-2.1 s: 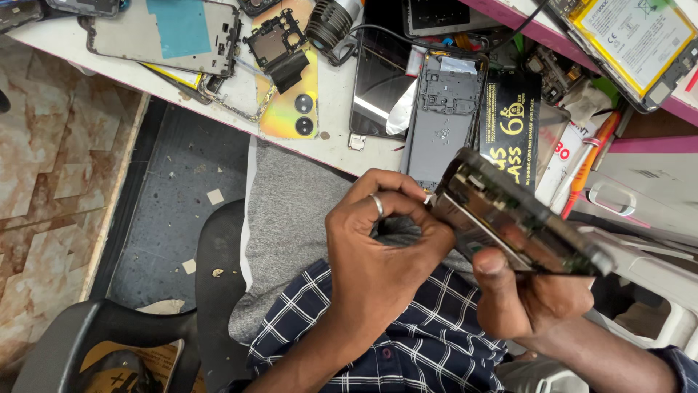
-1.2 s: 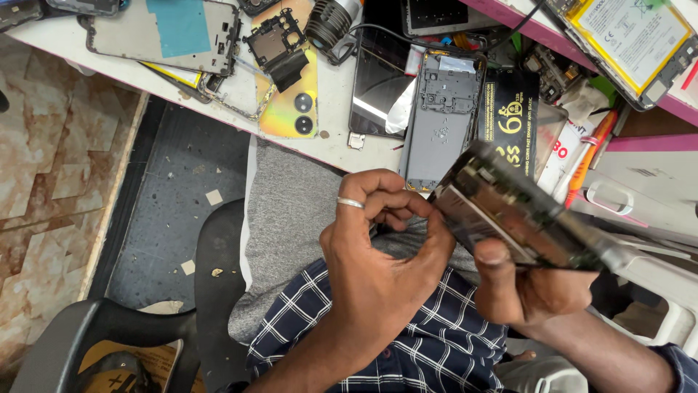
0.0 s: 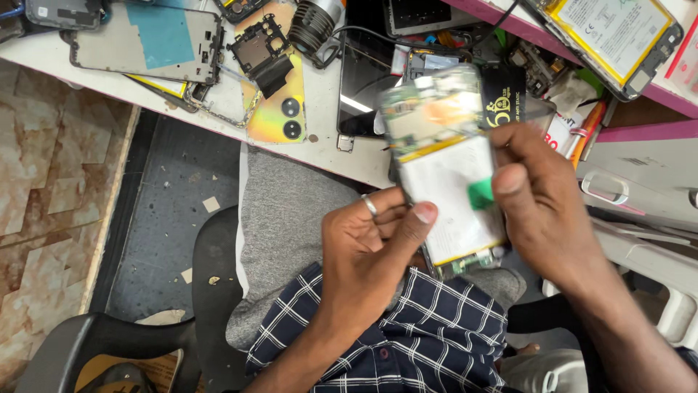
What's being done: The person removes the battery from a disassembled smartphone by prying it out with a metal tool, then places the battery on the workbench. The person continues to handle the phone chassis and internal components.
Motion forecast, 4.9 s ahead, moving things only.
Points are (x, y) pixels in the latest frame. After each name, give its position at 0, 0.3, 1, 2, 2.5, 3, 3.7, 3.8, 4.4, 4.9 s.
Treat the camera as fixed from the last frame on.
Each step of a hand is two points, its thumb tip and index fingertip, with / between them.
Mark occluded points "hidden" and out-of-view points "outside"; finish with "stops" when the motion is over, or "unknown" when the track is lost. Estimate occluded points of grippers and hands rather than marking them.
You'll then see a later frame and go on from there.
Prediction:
opened smartphone chassis with white battery and green pull tab: (447, 175) (407, 160) (405, 153) (403, 152) (401, 153) (415, 157) (459, 160) (460, 157) (470, 163) (470, 181)
left hand: (430, 209)/(439, 190) (400, 198)/(406, 176) (414, 196)/(415, 171) (412, 194)/(418, 174) (412, 195)/(411, 168) (424, 204)/(423, 181) (413, 193)/(431, 165) (407, 189)/(427, 161) (426, 199)/(428, 191) (438, 210)/(434, 202)
right hand: (498, 159)/(481, 151) (510, 188)/(494, 161) (454, 229)/(441, 209) (421, 264)/(427, 248) (438, 221)/(434, 206) (434, 228)/(441, 212) (460, 207)/(456, 201) (463, 201)/(455, 197) (450, 203)/(471, 188) (458, 216)/(480, 189)

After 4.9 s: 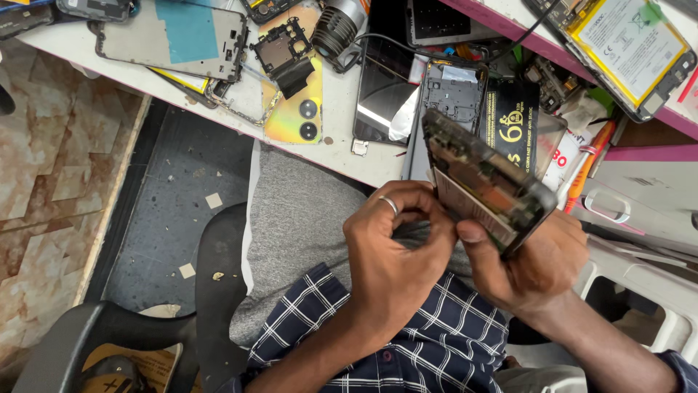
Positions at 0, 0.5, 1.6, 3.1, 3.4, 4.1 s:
opened smartphone chassis with white battery and green pull tab: (480, 188) (541, 154) (562, 133) (563, 136) (524, 131) (450, 235)
left hand: (447, 215)/(443, 207) (446, 210)/(443, 187) (423, 177)/(425, 177) (458, 182)/(456, 176) (472, 197)/(466, 170) (457, 209)/(449, 224)
right hand: (466, 222)/(489, 196) (512, 196)/(521, 204) (546, 170)/(536, 164) (542, 169)/(528, 170) (522, 173)/(498, 199) (456, 214)/(478, 176)

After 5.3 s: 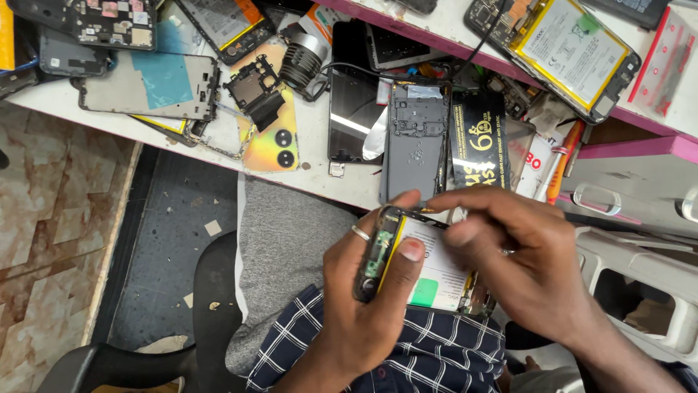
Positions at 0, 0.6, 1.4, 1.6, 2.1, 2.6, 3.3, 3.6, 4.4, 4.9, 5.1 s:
opened smartphone chassis with white battery and green pull tab: (431, 265) (445, 286) (408, 229) (425, 220) (433, 210) (441, 209) (435, 214) (436, 214) (440, 215) (444, 211) (446, 217)
left hand: (415, 246)/(416, 203) (412, 234)/(429, 208) (364, 215)/(331, 153) (430, 274)/(383, 200) (441, 262)/(395, 206) (449, 264)/(410, 207) (446, 259)/(389, 216) (409, 232)/(397, 203) (423, 251)/(404, 228) (410, 262)/(420, 247) (418, 280)/(422, 268)
right hand: (452, 226)/(439, 201) (435, 221)/(432, 235) (458, 239)/(448, 222) (466, 239)/(456, 242) (477, 216)/(463, 225) (478, 207)/(465, 212) (468, 219)/(455, 221) (459, 218)/(449, 218) (466, 215)/(461, 229) (476, 206)/(464, 216) (481, 213)/(467, 220)

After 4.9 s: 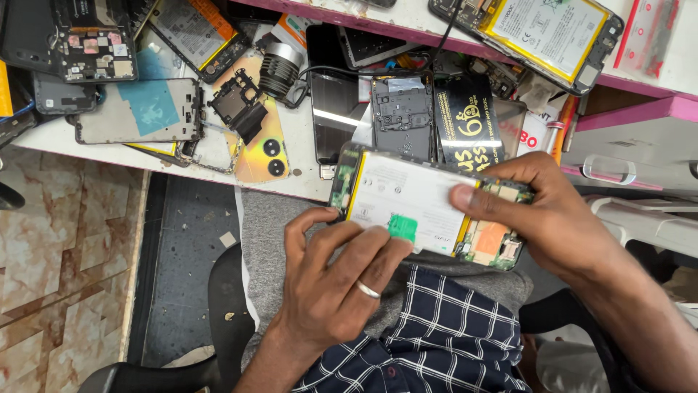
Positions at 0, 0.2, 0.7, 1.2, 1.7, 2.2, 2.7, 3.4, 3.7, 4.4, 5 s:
opened smartphone chassis with white battery and green pull tab: (428, 206) (430, 212) (427, 207) (428, 185) (434, 180) (432, 173) (435, 164) (427, 168) (438, 156) (417, 187) (418, 177)
left hand: (398, 261)/(405, 246) (407, 279)/(408, 266) (400, 268)/(399, 252) (408, 215)/(407, 212) (403, 213)/(400, 207) (413, 231)/(400, 200) (384, 214)/(385, 219) (402, 190)/(412, 188) (405, 201)/(410, 197) (364, 190)/(367, 189) (354, 188)/(353, 186)
right hand: (459, 198)/(452, 209) (464, 205)/(455, 213) (458, 201)/(451, 212) (450, 213)/(492, 230) (455, 206)/(500, 232) (454, 196)/(477, 221) (459, 195)/(499, 224) (445, 188)/(490, 219) (469, 177)/(473, 182) (438, 205)/(473, 224) (442, 194)/(457, 207)

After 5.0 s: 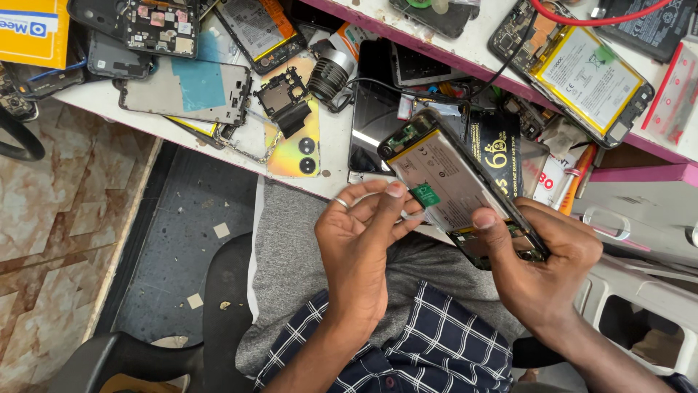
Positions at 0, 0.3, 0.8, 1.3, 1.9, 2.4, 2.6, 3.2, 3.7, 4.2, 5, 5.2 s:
opened smartphone chassis with white battery and green pull tab: (458, 189) (449, 197) (447, 195) (464, 187) (465, 199) (465, 199) (464, 200) (458, 200) (455, 207) stops
left hand: (396, 190)/(392, 188) (394, 183)/(396, 171) (384, 183)/(393, 182) (385, 195)/(391, 181) (458, 231)/(436, 196) (457, 228)/(431, 197) (457, 224)/(431, 198) (449, 224)/(425, 200) (414, 221)/(421, 195) (411, 217)/(407, 198) (413, 236)/(415, 227) (418, 238)/(413, 212)
right hand: (480, 208)/(487, 223) (465, 220)/(487, 245) (468, 215)/(478, 230) (516, 197)/(485, 208) (505, 220)/(484, 225) (504, 210)/(486, 220) (504, 208)/(486, 224) (496, 212)/(478, 215) (473, 219)/(470, 225) (477, 216)/(469, 230) (491, 216)/(477, 227) (489, 216)/(476, 225)

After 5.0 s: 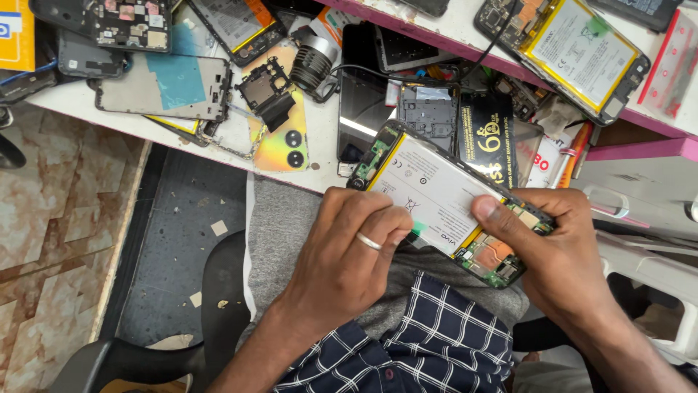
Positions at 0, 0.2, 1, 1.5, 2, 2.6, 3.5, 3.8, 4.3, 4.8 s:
opened smartphone chassis with white battery and green pull tab: (449, 204) (446, 202) (437, 217) (446, 214) (466, 196) (350, 217) (403, 236) (405, 231) (401, 236) (399, 230)
left hand: (402, 232)/(403, 222) (406, 233)/(398, 207) (418, 266)/(417, 257) (424, 281)/(422, 268) (403, 260)/(379, 194) (228, 191)/(343, 142) (339, 189)/(402, 170) (361, 197)/(389, 172) (327, 190)/(404, 173) (359, 201)/(398, 175)
right hand: (482, 207)/(469, 218) (480, 207)/(467, 216) (485, 205)/(460, 218) (491, 191)/(467, 204) (531, 208)/(519, 231) (548, 155)/(531, 150) (451, 257)/(453, 227) (403, 275)/(413, 235) (411, 270)/(399, 249) (408, 276)/(401, 247)

